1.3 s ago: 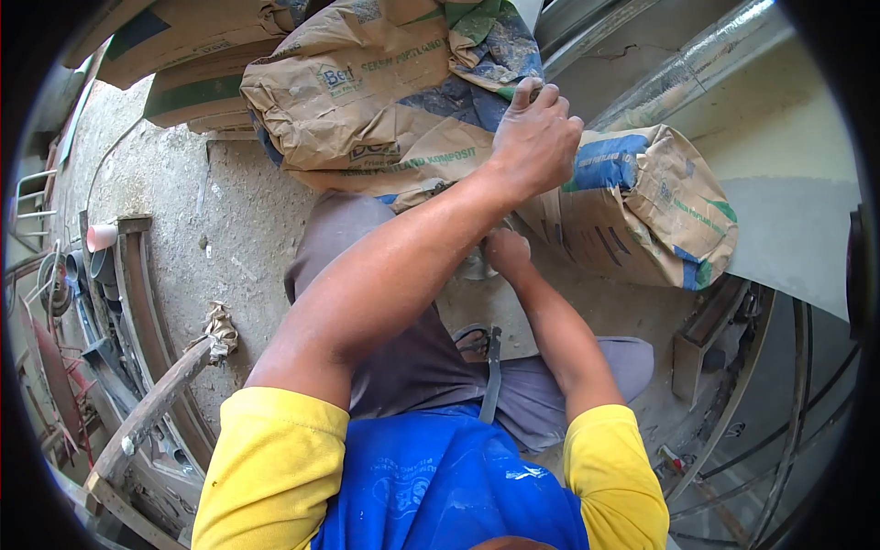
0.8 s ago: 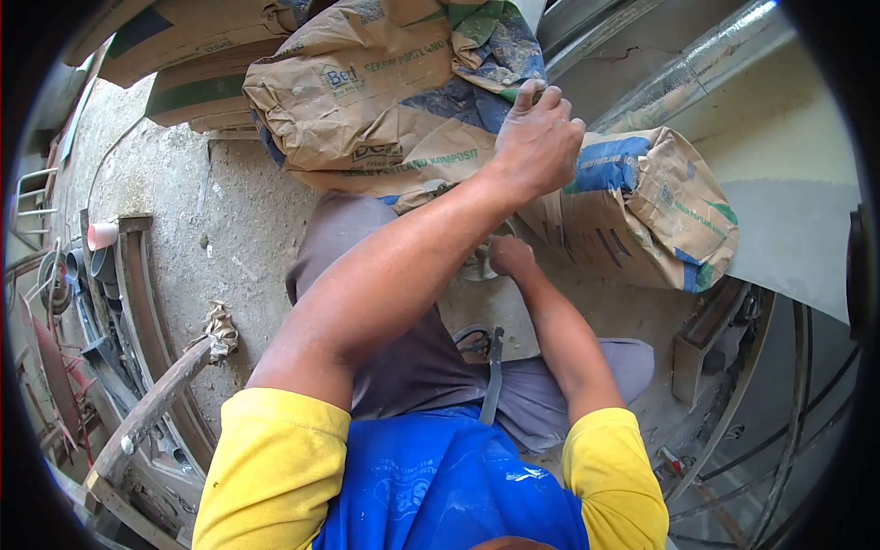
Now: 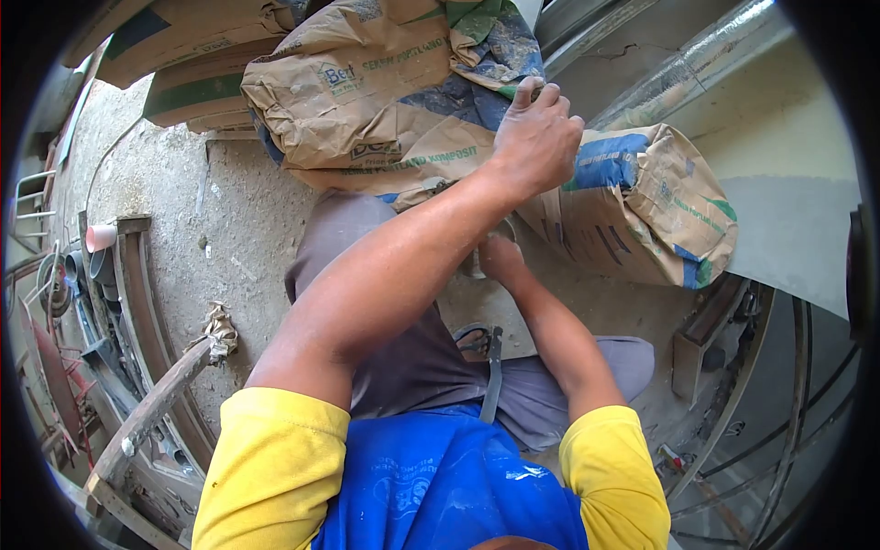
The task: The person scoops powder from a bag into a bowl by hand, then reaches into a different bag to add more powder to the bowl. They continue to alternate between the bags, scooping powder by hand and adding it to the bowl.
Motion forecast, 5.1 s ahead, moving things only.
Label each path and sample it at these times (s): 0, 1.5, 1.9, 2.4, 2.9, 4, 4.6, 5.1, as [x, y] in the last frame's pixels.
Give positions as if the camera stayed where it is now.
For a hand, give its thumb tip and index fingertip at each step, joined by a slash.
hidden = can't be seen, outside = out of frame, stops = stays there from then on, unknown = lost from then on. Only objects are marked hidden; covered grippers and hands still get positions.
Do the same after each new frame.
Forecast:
left hand: [570, 143]/[564, 131] [571, 143]/[563, 131] [571, 142]/[563, 130] [571, 142]/[563, 130] [569, 140]/[562, 129] [571, 141]/[565, 129] [570, 92]/[572, 57] [555, 108]/[558, 76]
right hand: [486, 251]/[485, 249] [494, 247]/[492, 249] [490, 247]/[490, 247] [492, 249]/[492, 250] [488, 251]/[488, 252] [502, 186]/[502, 172] [598, 5]/outside outside

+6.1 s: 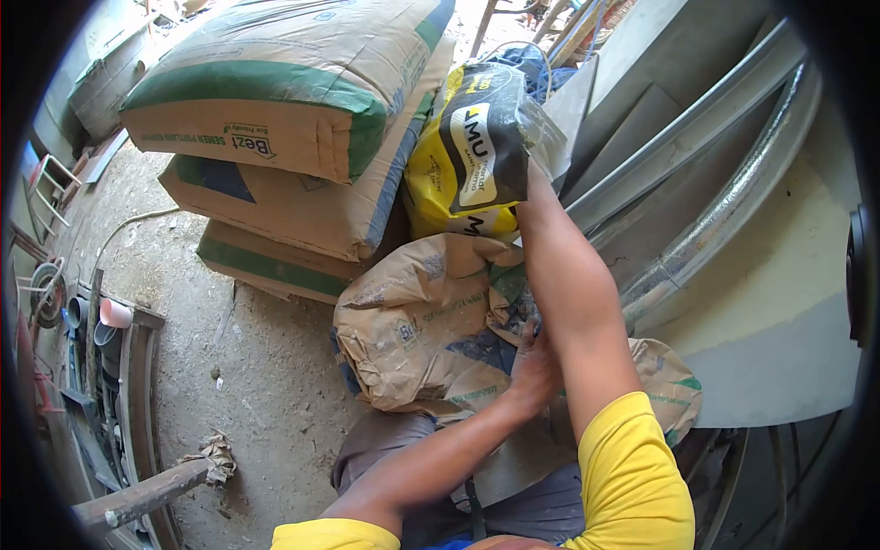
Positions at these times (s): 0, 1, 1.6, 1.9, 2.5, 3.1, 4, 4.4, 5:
small cement-coated mixing trowel: hidden [499, 401] [499, 401] [499, 401] [495, 411] [481, 429] [475, 434] [488, 424] [493, 433]
left hand: [567, 354]/[577, 317] [559, 346]/[571, 337] [558, 352]/[569, 345] stops
right hand: [491, 130]/[482, 131] [586, 402]/[579, 408] [487, 432]/[485, 426] [490, 431]/[489, 422] [504, 414]/[503, 415] [490, 437]/[488, 437] [482, 439]/[480, 440] [498, 430]/[498, 431] [508, 436]/[507, 436]

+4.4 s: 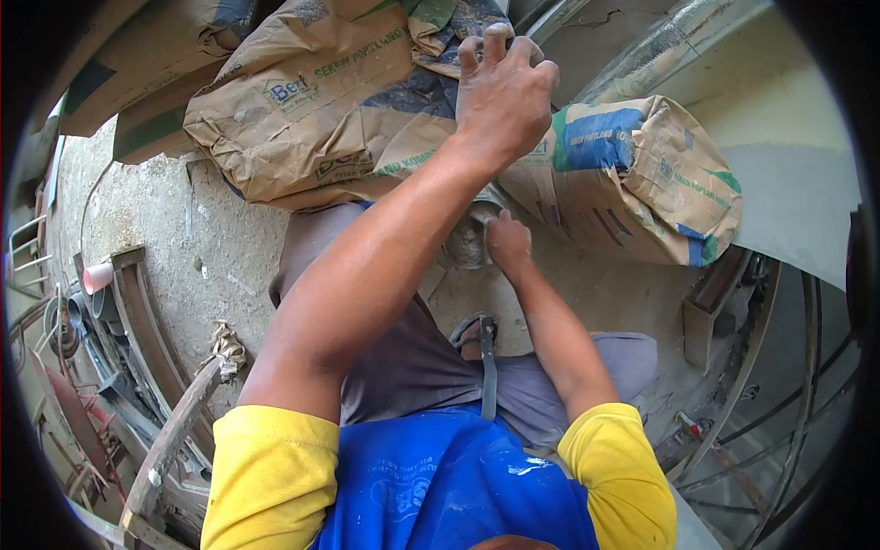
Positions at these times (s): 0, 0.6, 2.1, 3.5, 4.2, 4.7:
small cement-coated mixing trowel: [483, 220] [492, 232] [468, 241] [480, 241] [478, 248] [483, 233]
right hand: [494, 225]/[496, 228] [508, 232]/[508, 233] [475, 244]/[473, 246] [486, 246]/[487, 246] [489, 238]/[490, 243] [492, 234]/[494, 236]

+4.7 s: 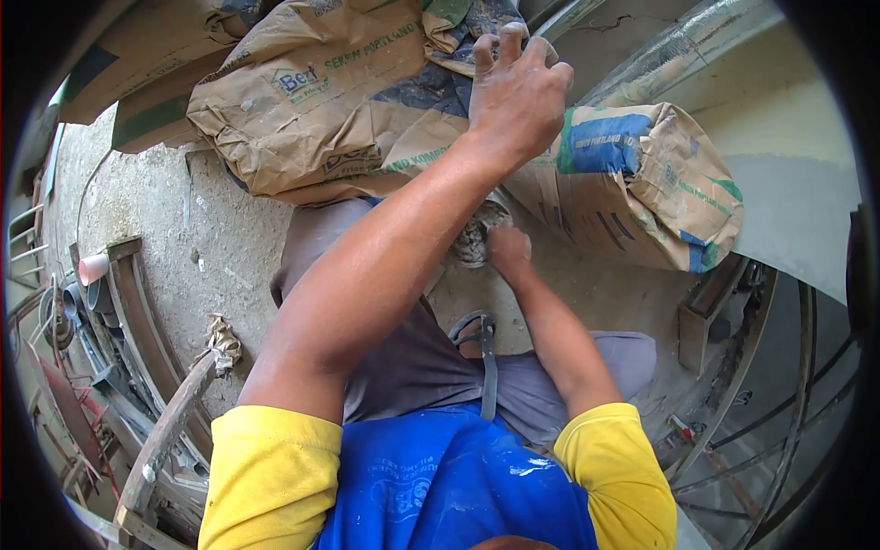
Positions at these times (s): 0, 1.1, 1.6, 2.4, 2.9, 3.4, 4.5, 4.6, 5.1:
small cement-coated mixing trowel: [484, 232] [482, 210] [499, 229] [506, 228] [499, 242] [485, 237] [489, 237] [483, 240] [491, 233]
right hand: [494, 233]/[496, 236] [491, 205]/[493, 206] [508, 231]/[508, 230] [519, 229]/[521, 230] [505, 240]/[504, 239] [493, 235]/[493, 238] [503, 235]/[503, 239] [489, 244]/[489, 245] [504, 233]/[504, 235]

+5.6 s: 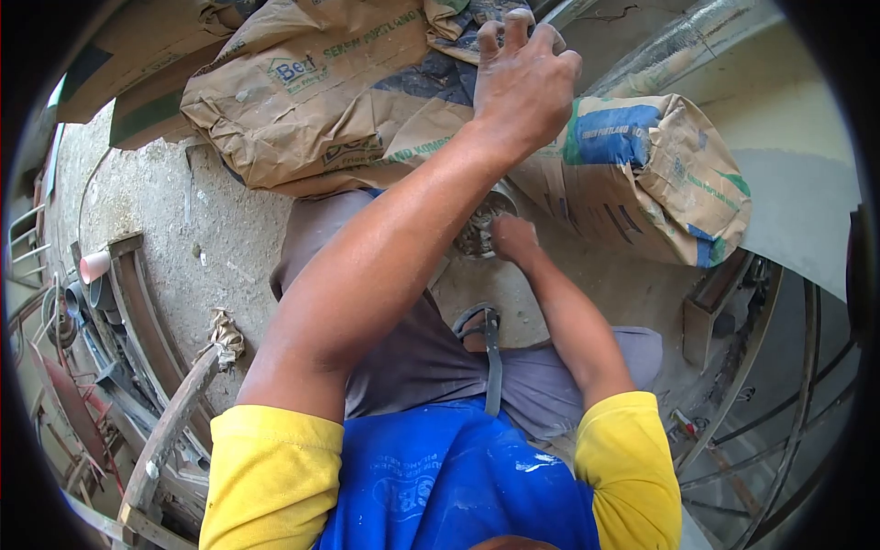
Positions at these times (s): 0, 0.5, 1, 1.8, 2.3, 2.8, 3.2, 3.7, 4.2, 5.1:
small cement-coated mixing trowel: [485, 234] [504, 214] [506, 223] [498, 229] [480, 232] [479, 225] [474, 239] [484, 224] [485, 240] [489, 223]
left hand: [558, 83]/[573, 71] [574, 67]/[568, 55] [565, 72]/[567, 66] [549, 77]/[572, 70] [550, 76]/[573, 70] [547, 74]/[569, 68] [548, 73]/[570, 69] [558, 72]/[566, 69] [548, 74]/[570, 70] [558, 73]/[566, 69]
right hand: [496, 227]/[500, 231] [517, 220]/[518, 220] [523, 225]/[522, 222] [510, 231]/[509, 230] [493, 234]/[494, 235] [486, 234]/[485, 235] [485, 241]/[485, 243] [495, 230]/[495, 231] [502, 235]/[501, 237] [504, 223]/[505, 224]

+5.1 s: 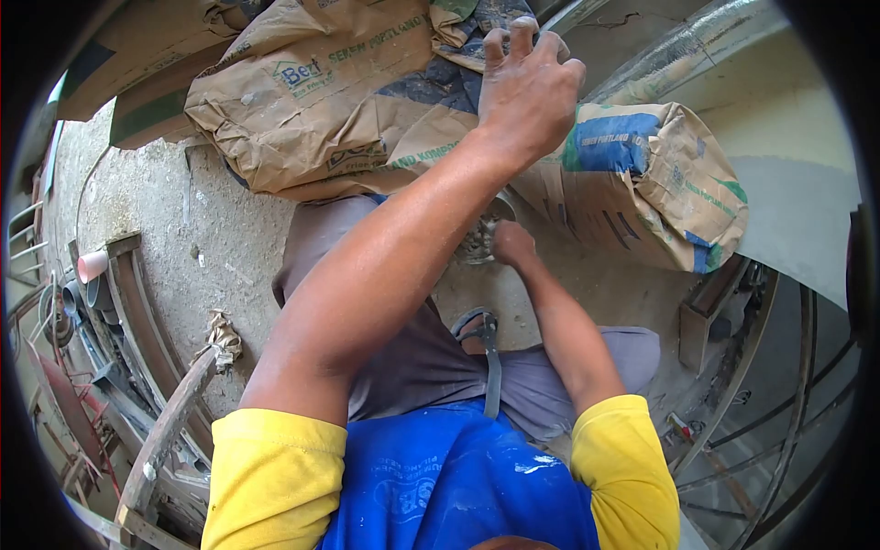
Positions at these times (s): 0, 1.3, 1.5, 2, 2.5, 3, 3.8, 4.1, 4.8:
small cement-coated mixing trowel: [488, 228] [501, 247] [514, 214] [498, 257] [499, 237] [482, 263] [484, 250] [480, 240] [481, 226]
left hand: [561, 82]/[568, 78] [551, 83]/[572, 77] [569, 81]/[572, 75] [552, 70]/[552, 59] [567, 81]/[570, 75] stops
right hand: [503, 228]/[503, 230] [512, 241]/[511, 234] [529, 219]/[530, 221] [512, 263]/[510, 263] [509, 233]/[510, 241] [484, 280]/[482, 278] [497, 245]/[495, 248] [489, 240]/[492, 242] [487, 232]/[486, 233]

